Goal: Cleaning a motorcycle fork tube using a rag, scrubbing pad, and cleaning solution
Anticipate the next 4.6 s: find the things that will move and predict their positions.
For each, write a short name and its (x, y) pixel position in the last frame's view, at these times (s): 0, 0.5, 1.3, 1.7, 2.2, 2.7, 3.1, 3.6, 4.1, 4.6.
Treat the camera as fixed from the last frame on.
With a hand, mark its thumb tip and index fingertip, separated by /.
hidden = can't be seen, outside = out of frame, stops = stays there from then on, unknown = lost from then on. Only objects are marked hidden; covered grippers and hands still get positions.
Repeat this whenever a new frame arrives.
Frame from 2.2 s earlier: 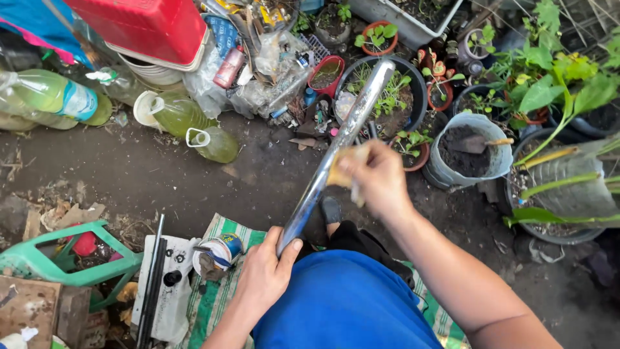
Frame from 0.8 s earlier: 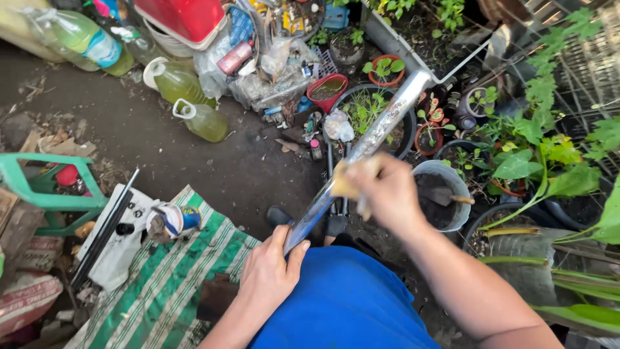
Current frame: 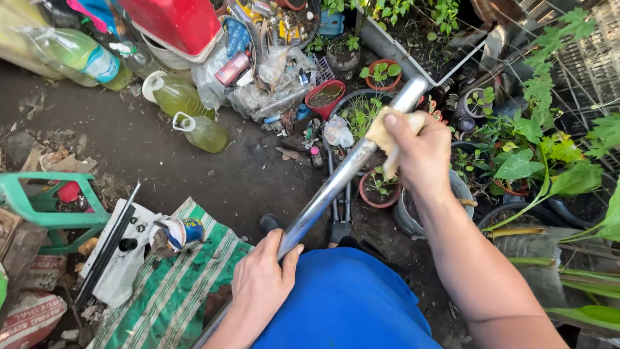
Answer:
chrome fork tube: (318, 205) (310, 197) (308, 207) (309, 201) (298, 214) (304, 215) (299, 232) (299, 287) (312, 270) (327, 241)
yellow and gray scrubbing pad: (390, 135) (350, 165) (392, 119) (358, 162) (382, 135) (368, 163) (366, 165) (362, 217) (369, 194) (381, 132)
left hand: (299, 249)/(281, 232) (286, 239)/(268, 235) (289, 249)/(273, 246) (288, 245)/(271, 243) (280, 246)/(263, 244) (281, 247)/(270, 247) (282, 262)/(272, 261) (296, 309)/(279, 313) (311, 299)/(292, 304) (328, 279)/(312, 285)
right hand: (389, 116)/(397, 130) (353, 148)/(360, 164) (394, 103)/(399, 117) (355, 150)/(362, 161) (388, 115)/(383, 118) (367, 142)/(371, 143) (369, 145)/(378, 152) (366, 199)/(363, 194) (370, 175)/(375, 180) (384, 115)/(393, 116)

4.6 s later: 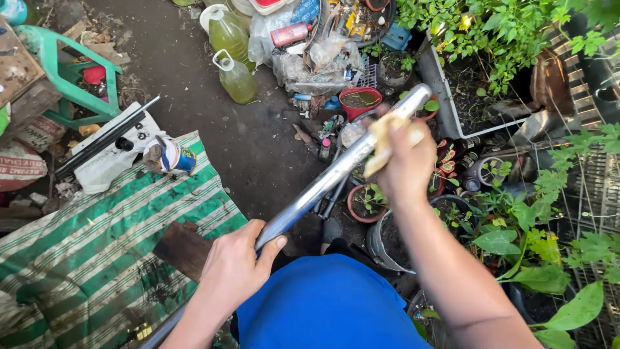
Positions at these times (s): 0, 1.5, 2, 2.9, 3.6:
chrome fork tube: (295, 210) (270, 234) (271, 231) (248, 216) (249, 223)
yellow and gray scrubbing pad: (385, 137) (353, 166) (341, 182) (379, 186) (348, 219)
left hand: (281, 241)/(266, 241) (256, 261)/(240, 275) (257, 261)/(241, 264) (232, 258)/(222, 261) (225, 270)/(214, 273)
right hand: (394, 123)/(401, 129) (363, 148)/(373, 162) (348, 163)/(358, 175) (374, 162)/(353, 173) (372, 235)/(305, 183)

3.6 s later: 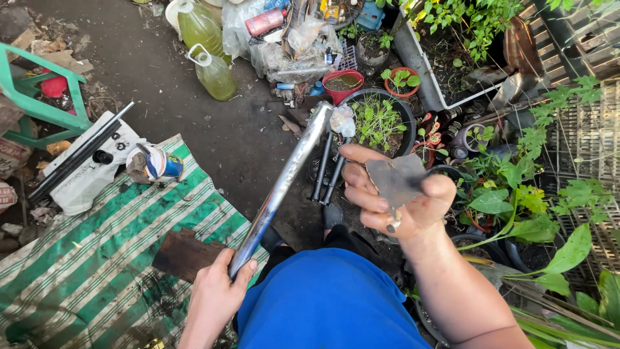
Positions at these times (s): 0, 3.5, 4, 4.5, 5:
yellow and gray scrubbing pad: (397, 179) (358, 131) (354, 126) (335, 143) (366, 99)
left hand: (252, 261)/(239, 268) (260, 235)/(240, 240) (254, 235)/(240, 239) (243, 233)/(232, 239) (241, 232)/(235, 234)
right hand: (428, 190)/(342, 152) (383, 125)/(370, 131) (360, 132)/(371, 121) (344, 172)/(325, 159) (403, 89)/(369, 109)

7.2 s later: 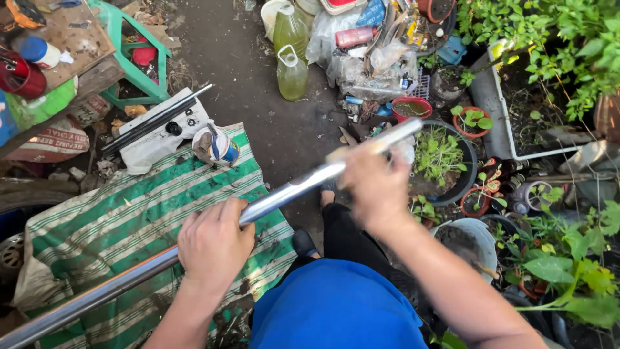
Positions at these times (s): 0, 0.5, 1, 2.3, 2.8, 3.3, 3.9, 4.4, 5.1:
chrome fork tube: (252, 212) (273, 115) (253, 54) (279, 52) (307, 75) (339, 103) (345, 125) (344, 127) (306, 75)
yellow and gray scrubbing pad: (349, 153) (370, 17) (285, 20) (304, 96) (311, 118) hidden hidden hidden (314, 117)
smaller clear plastic jug of green solution: (292, 77) (292, 77) (292, 77) (292, 76) (296, 84) (309, 100) (311, 110) (310, 111) (303, 85)
left hand: (242, 216)/(241, 209) (270, 127)/(261, 122) (248, 76)/(243, 87) (279, 62)/(284, 58) (297, 87)/(301, 82) (327, 115)/(327, 114) (332, 131)/(333, 132) (335, 133)/(335, 134) (301, 86)/(301, 86)
right hand: (363, 154)/(377, 145) (372, 19)/(382, 19) (303, 31)/(285, 30) (304, 94)/(307, 93) (318, 109)/(318, 109) (335, 135)/(338, 137) (340, 148)/(340, 147) (340, 151)/(343, 148) (322, 109)/(317, 116)

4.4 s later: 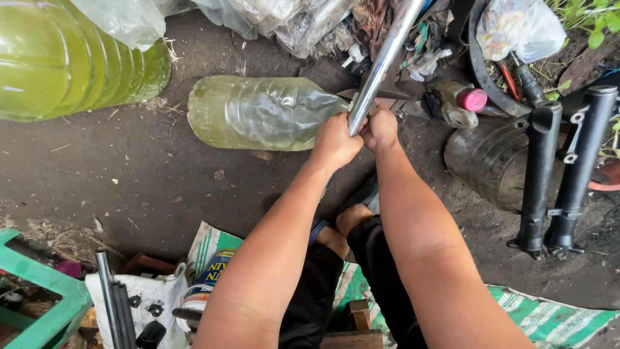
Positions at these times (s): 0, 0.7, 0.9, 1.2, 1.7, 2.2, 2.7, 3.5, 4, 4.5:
chrome fork tube: (365, 99) (192, 118) (152, 123) (126, 112) (117, 164) hidden hidden hidden hidden hidden
yellow and gray scrubbing pad: hidden (286, 122) (285, 134) (312, 135) (353, 142) hidden hidden hidden hidden hidden
smaller clear plastic jug of green solution: (266, 113) (209, 121) (193, 122) (175, 125) (167, 123) stops
left hand: (361, 134)/(357, 126) (217, 160)/(215, 149) (174, 170)/(177, 151) (144, 170)/(145, 153) (121, 248)/(122, 234) unknown
right hand: (368, 109)/(367, 97) (286, 97)/(289, 110) (272, 111)/(280, 107) (297, 102)/(299, 113) (338, 98)/(345, 111) unknown

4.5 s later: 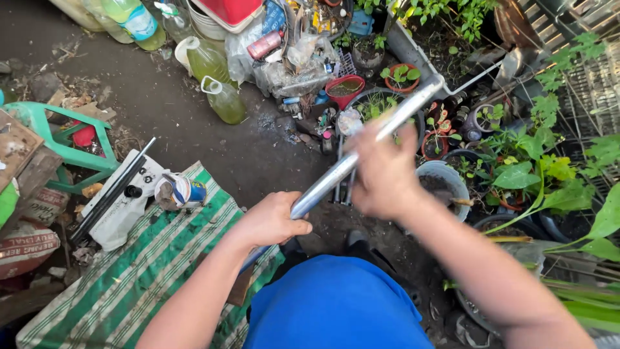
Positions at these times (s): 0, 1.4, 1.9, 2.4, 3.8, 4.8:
chrome fork tube: (315, 194) (352, 196) (350, 195) (338, 208) (330, 221) (316, 213)
yellow and gray scrubbing pad: (381, 126) (428, 113) (385, 147) (415, 140) (442, 113) (398, 124)
left hand: (308, 225)/(298, 220) (341, 235)/(339, 229) (334, 234)/(330, 229) (316, 242)/(306, 241) (308, 259)/(300, 253) (290, 254)/(285, 241)
right hand: (356, 181)/(352, 140) (401, 173)/(400, 135) (379, 186)/(379, 148) (399, 185)/(400, 146) (414, 172)/(413, 132) (408, 111)/(398, 115)

